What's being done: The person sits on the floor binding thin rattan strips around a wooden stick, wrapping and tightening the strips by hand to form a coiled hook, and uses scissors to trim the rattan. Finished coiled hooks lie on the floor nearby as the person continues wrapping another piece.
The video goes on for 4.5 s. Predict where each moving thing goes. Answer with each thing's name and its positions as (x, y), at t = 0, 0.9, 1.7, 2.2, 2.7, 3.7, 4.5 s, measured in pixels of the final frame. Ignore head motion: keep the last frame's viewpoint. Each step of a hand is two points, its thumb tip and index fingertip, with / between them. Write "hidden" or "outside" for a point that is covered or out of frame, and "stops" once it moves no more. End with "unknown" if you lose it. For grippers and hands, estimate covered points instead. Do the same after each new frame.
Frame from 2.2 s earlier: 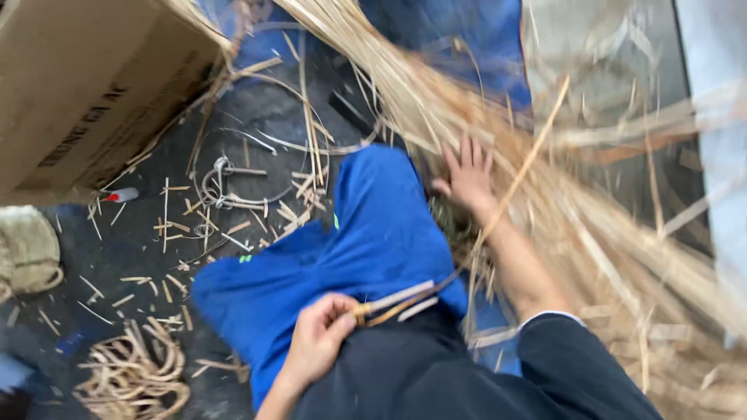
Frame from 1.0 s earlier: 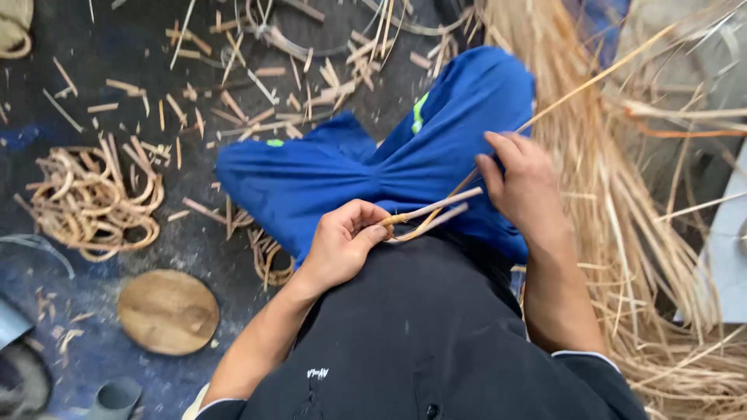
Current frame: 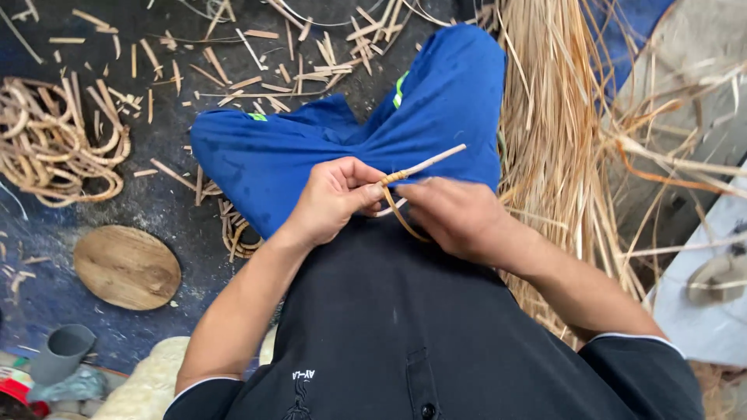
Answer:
U-shaped rattan stick: (392, 180) (433, 195) (418, 179) (436, 193) (424, 174) (430, 184) hidden
long thin rattan strip: (409, 228) (469, 179) (514, 198) (483, 178) (488, 161) (467, 185) (599, 179)
left hand: (378, 185)/(382, 180) (416, 194)/(423, 177) (409, 176)/(414, 172) (424, 196)/(428, 185) (411, 176)/(416, 172) (417, 188)/(425, 181) (434, 199)/(436, 196)
right hand: (411, 214)/(403, 200) (418, 165)/(427, 183) (417, 206)/(412, 200) (428, 161)/(430, 173) (506, 158)/(512, 146) (486, 163)/(468, 171) (439, 205)/(435, 192)

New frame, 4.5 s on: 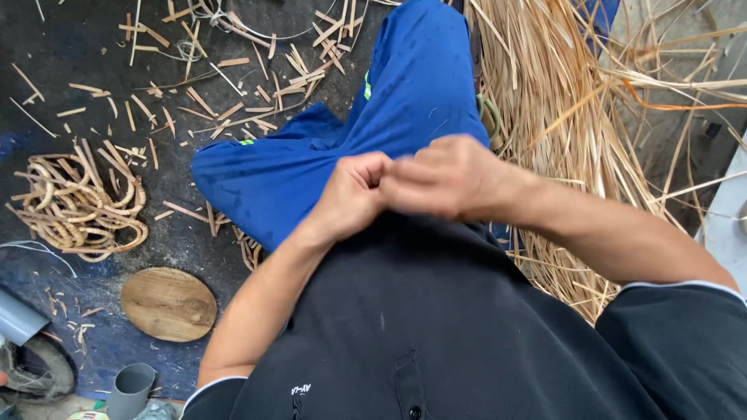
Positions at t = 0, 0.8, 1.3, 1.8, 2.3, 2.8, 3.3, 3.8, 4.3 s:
U-shaped rattan stick: hidden (411, 178) (400, 170) (421, 181) (409, 157) (414, 165) (420, 175) stops
long thin rattan strip: (560, 119) (473, 143) (478, 149) (484, 156) (451, 192) (466, 208) (471, 145) (432, 152) (460, 97)
left hand: (406, 187)/(407, 182) (399, 185)/(405, 176) (401, 171)/(407, 169) (406, 185)/(407, 174) (396, 167)/(399, 160) (404, 175)/(406, 171) (405, 177)/(407, 168) (410, 178)/(416, 169) (410, 180)/(416, 171)
right hand: (404, 192)/(393, 181) (454, 132)/(455, 111) (412, 195)/(405, 186) (399, 154)/(410, 165) (496, 117)/(496, 121) (408, 174)/(412, 170) (407, 154)/(417, 164) (435, 149)/(437, 138) (413, 143)/(413, 154)

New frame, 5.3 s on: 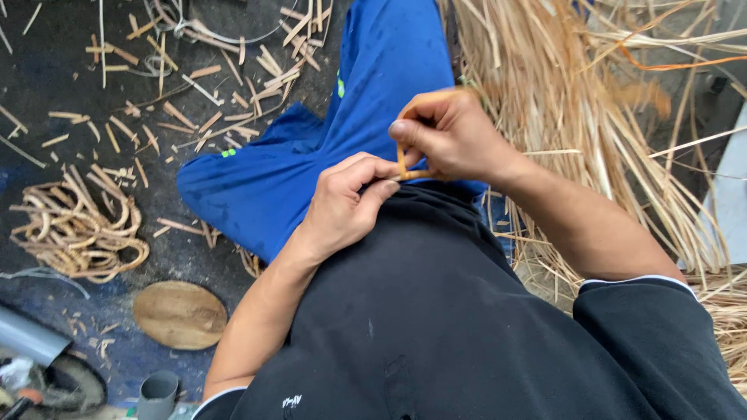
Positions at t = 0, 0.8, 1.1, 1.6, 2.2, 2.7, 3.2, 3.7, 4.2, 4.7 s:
U-shaped rattan stick: (409, 175) (399, 167) (394, 151) (399, 154) (405, 158) (395, 144) (401, 146) (348, 157) (293, 150) (249, 133)
long thin rattan strip: (438, 97) (398, 69) (419, 79) (452, 88) (415, 129) (457, 153) (465, 111) (467, 159) (408, 149) (289, 172)
left hand: (392, 180)/(395, 170) (388, 172)/(390, 163) (387, 157)/(388, 151) (396, 162)/(398, 156) (386, 168)/(388, 157) (374, 154)/(376, 149) (384, 167)/(388, 159) (368, 228)/(382, 200) (283, 166)/(281, 159) (212, 160)/(202, 152)
right hand: (393, 128)/(397, 135) (399, 132)/(411, 137) (399, 172)/(391, 166) (400, 182)/(400, 176) (396, 140)/(405, 154) (494, 165)/(498, 152) (383, 175)/(388, 168) (403, 219)/(402, 211) (319, 178)/(314, 164) (330, 221)/(322, 160)

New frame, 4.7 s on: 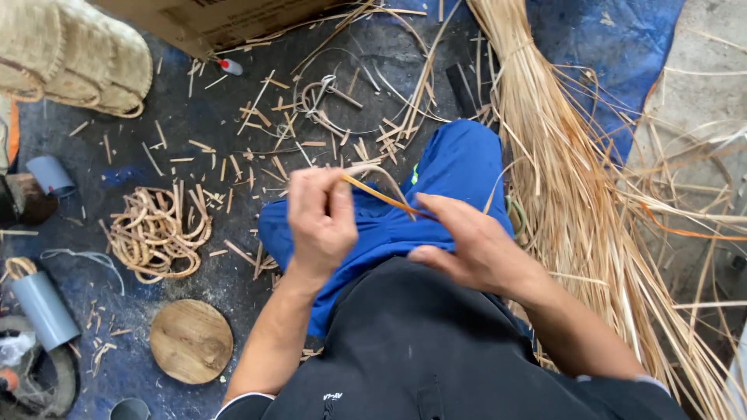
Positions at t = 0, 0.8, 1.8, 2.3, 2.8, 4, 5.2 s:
U-shaped rattan stick: (371, 169) (393, 193) (407, 183) (392, 161) (397, 190) (409, 167) (422, 188)
long thin rattan strip: (391, 201) (457, 140) (472, 248) (389, 199) (392, 139) (403, 199) (424, 176)
left hand: (339, 180)/(337, 172) (366, 198)/(368, 190) (383, 189)/(387, 182) (366, 168)/(370, 157) (384, 192)/(387, 185) (387, 168)/(392, 159) (407, 191)/(411, 185)
right hand: (411, 243)/(418, 198) (396, 166)/(391, 164) (410, 157)/(406, 163) (406, 241)/(400, 224) (402, 111)/(407, 109) (414, 251)/(415, 237) (429, 173)/(432, 184)

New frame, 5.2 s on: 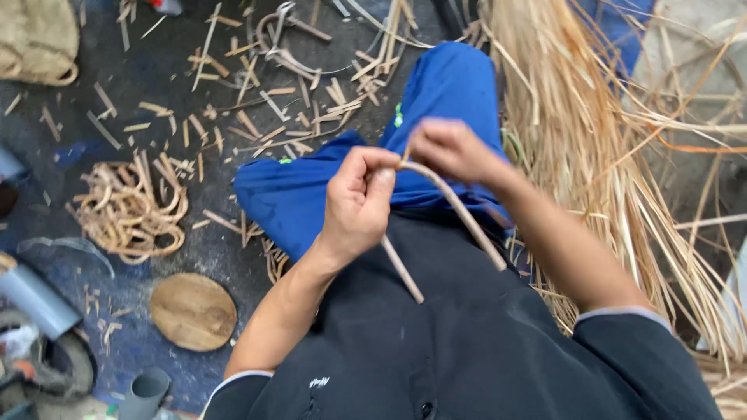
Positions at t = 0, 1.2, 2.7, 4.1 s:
U-shaped rattan stick: (406, 166) (390, 158) (377, 155) (383, 193)
long thin rattan strip: (409, 149) (387, 183) (377, 176) (383, 170)
left hand: (389, 171)/(394, 163) (364, 165)/(374, 150) (355, 160)/(359, 149) (375, 192)/(373, 185)
right hand: (414, 145)/(419, 156) (404, 236)/(397, 213) (395, 211)/(398, 206) (395, 158)/(393, 148)

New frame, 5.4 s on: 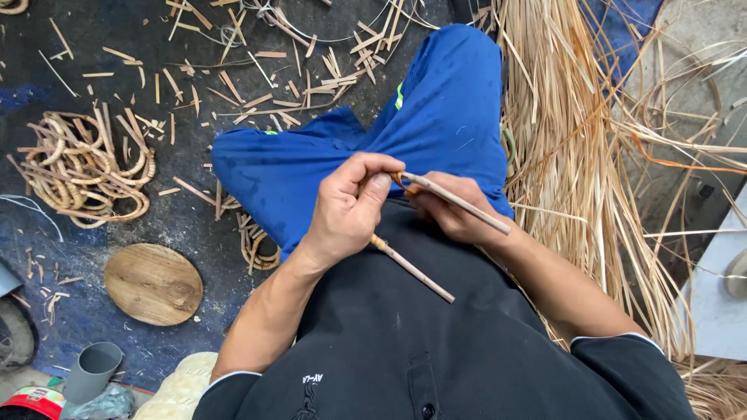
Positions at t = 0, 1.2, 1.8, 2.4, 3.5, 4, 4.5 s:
U-shaped rattan stick: (397, 177) (396, 195) (390, 178) (388, 179) (374, 174) (374, 177) (383, 177)
long thin rattan strip: (409, 189) (396, 164) (401, 199) (401, 200) (387, 193) (381, 158) (400, 178)
left hand: (386, 175)/(398, 168) (391, 197)/(388, 190) (381, 180)/(387, 171) (383, 179)/(388, 171) (375, 177)/(378, 166) (375, 178)/(379, 171) (387, 177)/(380, 164)
right hand: (420, 197)/(411, 191) (401, 148)/(398, 146) (411, 205)/(409, 208) (414, 231)/(414, 219) (409, 225)/(401, 210) (384, 152)/(381, 146) (415, 188)/(411, 178)

